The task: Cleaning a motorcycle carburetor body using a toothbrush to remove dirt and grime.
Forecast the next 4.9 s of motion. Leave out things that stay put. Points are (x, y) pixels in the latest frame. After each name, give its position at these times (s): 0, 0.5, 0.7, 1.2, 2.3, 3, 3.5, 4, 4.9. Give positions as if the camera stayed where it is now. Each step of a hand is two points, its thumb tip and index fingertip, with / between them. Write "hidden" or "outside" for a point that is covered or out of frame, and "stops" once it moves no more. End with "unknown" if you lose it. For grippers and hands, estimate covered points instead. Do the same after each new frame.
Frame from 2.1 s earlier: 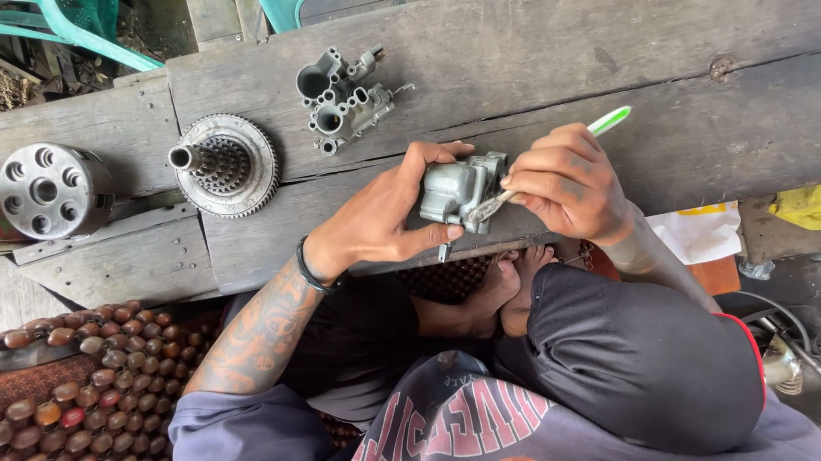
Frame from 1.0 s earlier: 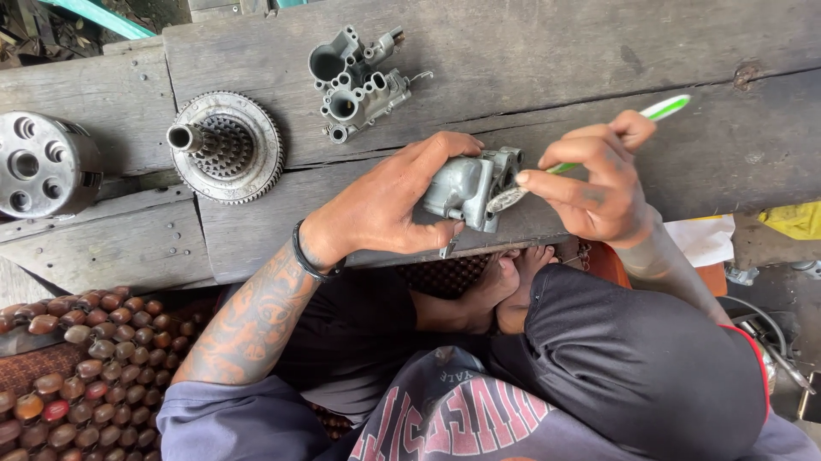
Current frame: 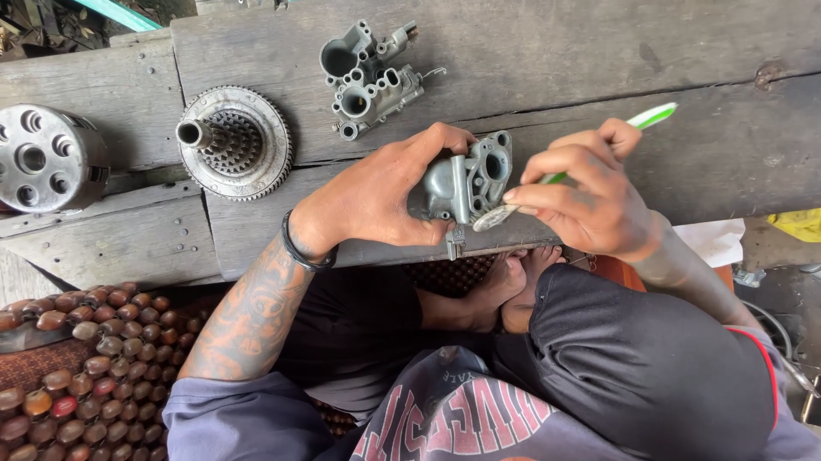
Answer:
green and white toothbrush: (575, 166) (616, 90) (575, 142) (590, 130) (587, 169) (595, 137) (618, 139) (617, 130) (589, 135)
right hand: (511, 198)/(506, 195) (549, 122)/(546, 121) (514, 177)/(512, 183) (520, 165)/(531, 183) (520, 185)/(514, 201) (554, 188)/(513, 202) (557, 167)/(534, 181) (548, 172)/(540, 182) (547, 166)/(536, 159)

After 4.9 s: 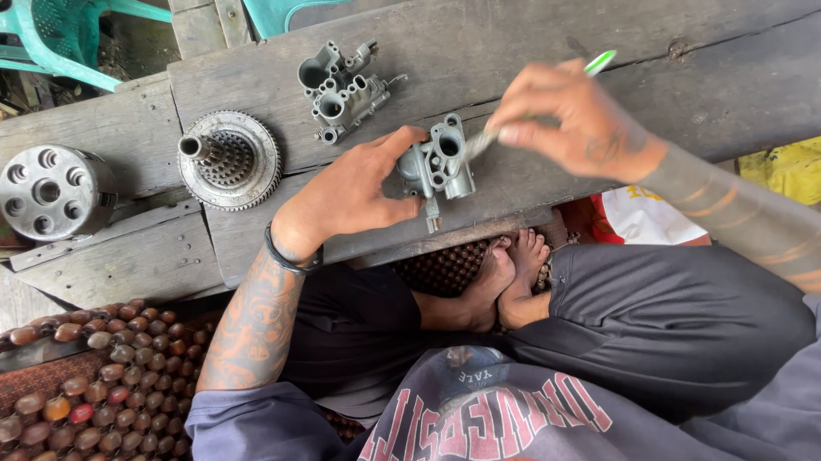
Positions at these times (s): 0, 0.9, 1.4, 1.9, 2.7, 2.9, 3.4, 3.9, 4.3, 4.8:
green and white toothbrush: (532, 109) (560, 88) (528, 129) (555, 83) (528, 115) (547, 92) (520, 131) (561, 79) (557, 92) (546, 106)
left hand: (413, 207)/(425, 139) (402, 202)/(430, 138) (431, 220)/(430, 139) (442, 209)/(431, 135) stops
right hand: (502, 141)/(492, 137) (517, 120)/(511, 118) (502, 172)/(486, 164) (517, 101)/(509, 91) (495, 149)/(486, 144) (510, 114)/(504, 106) (493, 179)/(481, 173) (518, 111)/(510, 99) (515, 131)/(514, 120) (506, 150)/(499, 145)

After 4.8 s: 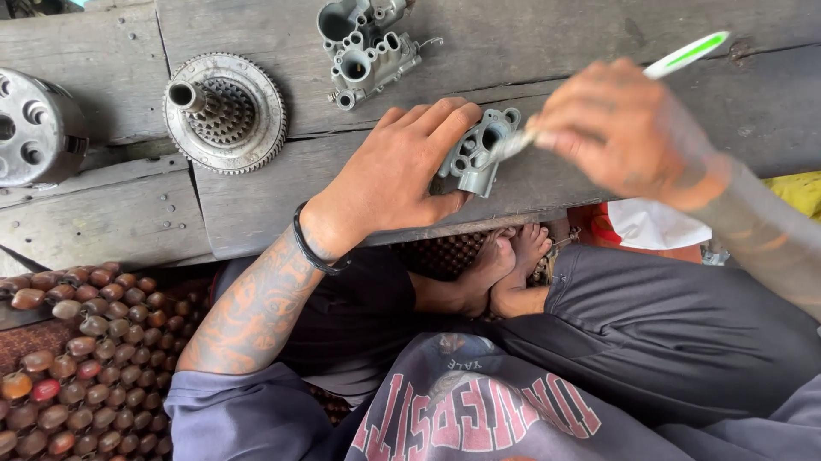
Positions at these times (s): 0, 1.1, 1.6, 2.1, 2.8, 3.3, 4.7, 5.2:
green and white toothbrush: (603, 96) (625, 77) (584, 117) (643, 66) (592, 116) (617, 78) (574, 76) (577, 94)
left hand: (460, 198)/(476, 112) (454, 223)/(486, 98) (468, 206)/(476, 95) (468, 207)/(479, 95) (471, 214)/(479, 100) (441, 210)/(477, 108) (456, 206)/(483, 105) (437, 228)/(480, 98)
right hand: (546, 140)/(540, 134) (568, 100)/(569, 88) (544, 156)/(535, 153) (579, 98)/(578, 90) (538, 163)/(532, 157) (546, 118)/(547, 112) (512, 124)/(500, 124) (509, 132)/(493, 147)

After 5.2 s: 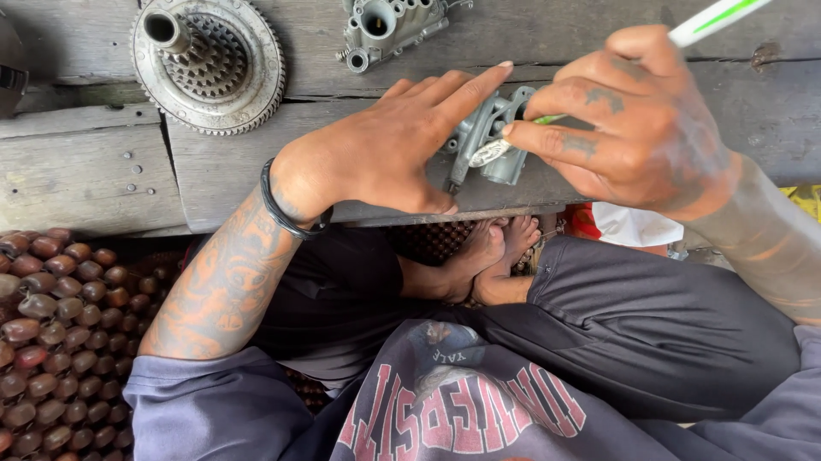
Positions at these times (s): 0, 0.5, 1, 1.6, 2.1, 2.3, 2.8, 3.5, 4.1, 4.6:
green and white toothbrush: (616, 77) (630, 132) (625, 120) (617, 129) (612, 145) (616, 132) (606, 99) (632, 128) (631, 113) (675, 64)
left hand: (433, 209)/(503, 68) (427, 214)/(502, 78) (430, 220)/(506, 79) (435, 226)/(506, 79) (447, 226)/(508, 80) (452, 229)/(507, 78) (440, 213)/(511, 79) (435, 218)/(514, 84) (434, 215)/(512, 89) (431, 217)/(507, 92)
right hand: (531, 111)/(514, 126) (533, 127)/(514, 145) (535, 134)/(512, 155) (535, 144)/(521, 153) (535, 147)/(524, 162) (540, 145)/(519, 153) (558, 131)/(526, 130) (570, 162)/(563, 170) (581, 152)/(561, 147) (603, 104)/(589, 89)

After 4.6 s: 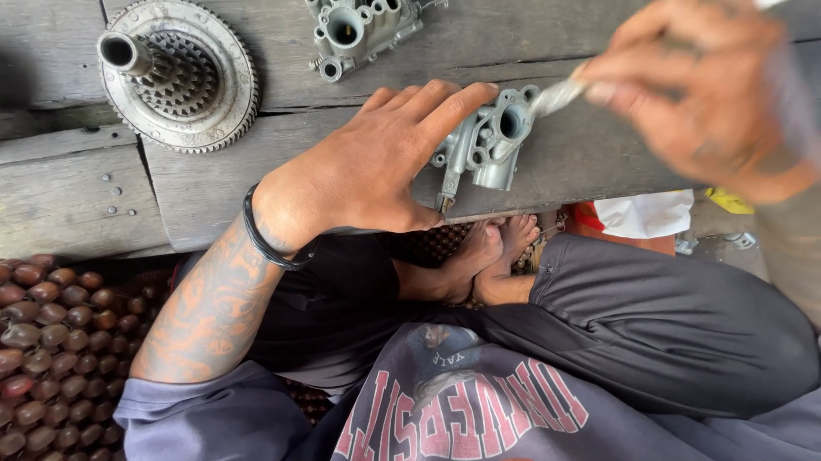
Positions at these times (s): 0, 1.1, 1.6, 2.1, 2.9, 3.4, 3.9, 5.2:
gray metal carburetor body: (485, 138) (485, 141) (491, 153) (489, 152) (494, 150) (497, 149) (492, 154) (525, 185)
green and white toothbrush: (665, 49) (631, 51) (658, 66) (676, 89) (672, 82) (666, 59) (611, 107) (688, 80)
left hand: (421, 222)/(488, 90) (421, 215)/(489, 91) (425, 224)/(501, 103) (421, 225)/(499, 102) (424, 223)/(501, 99) (423, 223)/(505, 100) (421, 225)/(504, 105) (477, 206)/(537, 163)
right hand: (591, 96)/(575, 81) (586, 97)/(545, 89) (553, 138)/(556, 111) (558, 139)/(587, 137) (601, 130)/(588, 92) (650, 70)/(626, 82) (584, 105)/(573, 100) (647, 98)/(649, 84)

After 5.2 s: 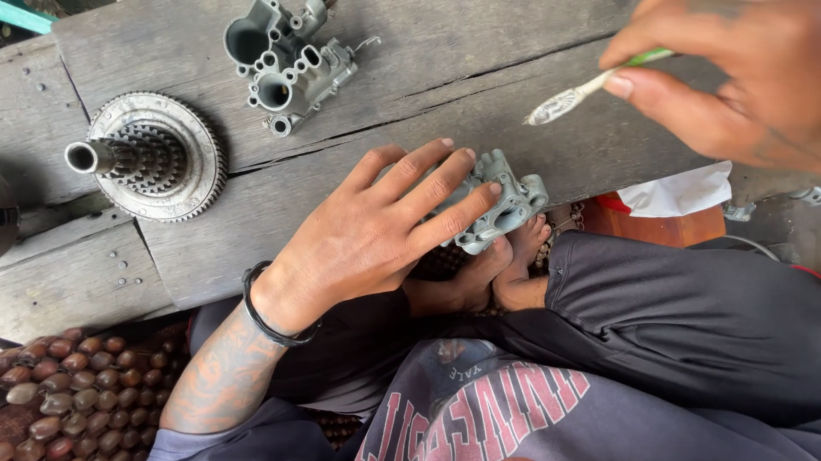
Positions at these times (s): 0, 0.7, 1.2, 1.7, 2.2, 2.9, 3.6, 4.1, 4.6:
gray metal carburetor body: (488, 202) (492, 206) (495, 210) (433, 187) (385, 139) (384, 141) (360, 144) (385, 160) (364, 150)
green and white toothbrush: (657, 55) (535, 85) (519, 87) (538, 84) (520, 132) (564, 152) (472, 194) (519, 190) (539, 178)
left hand: (446, 229)/(492, 180) (434, 226)/(496, 181) (436, 231)/(501, 191) (394, 237)/(425, 147) (381, 157)/(386, 103) (376, 148)/(391, 107) (337, 130)/(373, 103) (364, 145)/(403, 117) (329, 119)/(382, 109)
right hand: (615, 83)/(612, 68) (518, 123)/(514, 131) (514, 141)/(500, 144) (503, 127)/(490, 132) (503, 149)/(455, 130) (562, 169)/(542, 151) (436, 165)/(429, 153) (517, 207)/(501, 182) (545, 174)/(517, 164)

